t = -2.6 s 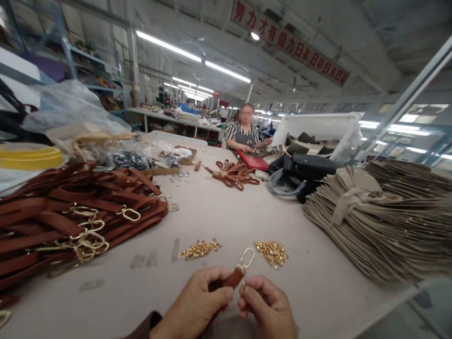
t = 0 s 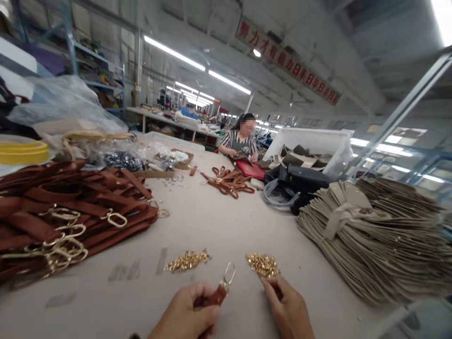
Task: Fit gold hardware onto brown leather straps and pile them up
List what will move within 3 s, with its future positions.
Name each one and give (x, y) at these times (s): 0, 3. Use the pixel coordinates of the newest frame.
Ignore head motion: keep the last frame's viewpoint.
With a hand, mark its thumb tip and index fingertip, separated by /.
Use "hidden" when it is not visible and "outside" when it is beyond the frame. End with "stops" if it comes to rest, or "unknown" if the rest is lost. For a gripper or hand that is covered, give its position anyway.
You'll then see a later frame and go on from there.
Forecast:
left hand: (226, 316)/(220, 312) (58, 284)/(77, 263)
right hand: (263, 290)/(262, 298) outside/(242, 326)

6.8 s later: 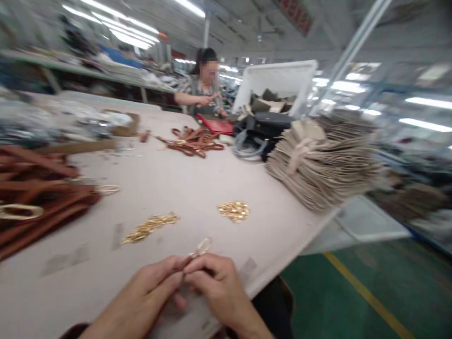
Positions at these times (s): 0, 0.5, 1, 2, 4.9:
brown leather strap with gold clasp: (188, 262) (172, 268) (176, 268) (171, 253) hidden
left hand: (192, 273)/(193, 278) (171, 276)/(181, 284) (171, 278)/(183, 284) (173, 255)/(187, 248) unknown
right hand: (174, 276)/(163, 283) (174, 275)/(177, 278) (173, 277)/(179, 281) (228, 221)/(224, 222) (303, 279)/(302, 275)

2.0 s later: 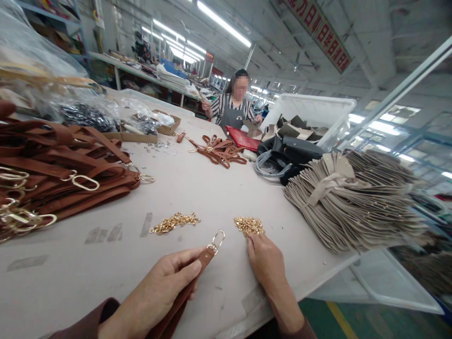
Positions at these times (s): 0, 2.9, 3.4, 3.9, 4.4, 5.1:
brown leather strap with gold clasp: hidden hidden hidden (184, 240) (173, 230) (177, 233)
right hand: (251, 240)/(246, 239) (327, 337)/(324, 331) (208, 241)/(201, 230) (205, 223)/(202, 228) (216, 223)/(210, 219) (202, 221)/(202, 227)

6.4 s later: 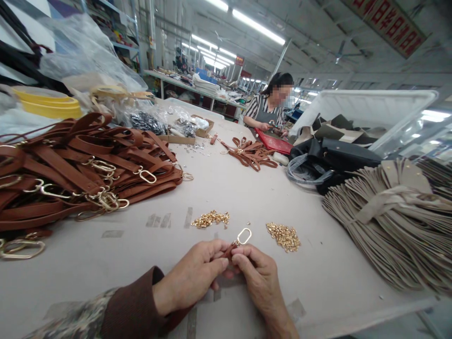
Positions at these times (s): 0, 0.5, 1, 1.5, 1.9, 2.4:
brown leather strap with gold clasp: (229, 251) (232, 257) (231, 246) (237, 260) (233, 258) (232, 258)
small gold rivet: hidden hidden hidden hidden (257, 260) (236, 263)
left hand: (231, 262)/(239, 262) (239, 269)/(247, 269) (233, 251)/(234, 250) (244, 268)/(242, 271) (236, 263)/(239, 267) (235, 262)/(242, 265)
right hand: (235, 255)/(231, 263) (233, 259)/(240, 262) (289, 253)/(285, 249) (291, 249)/(289, 254) (262, 264)/(259, 268) (243, 269)/(235, 267)

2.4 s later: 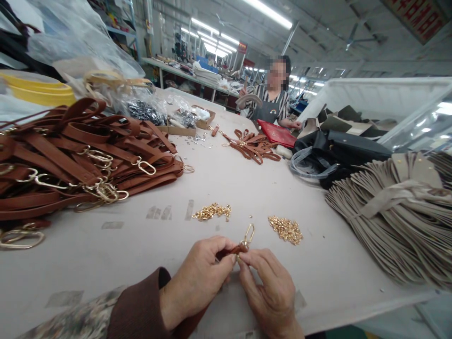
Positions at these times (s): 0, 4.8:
left hand: (237, 255)/(244, 258) (119, 201)/(120, 200)
right hand: (245, 262)/(237, 260) (261, 226)/(260, 226)

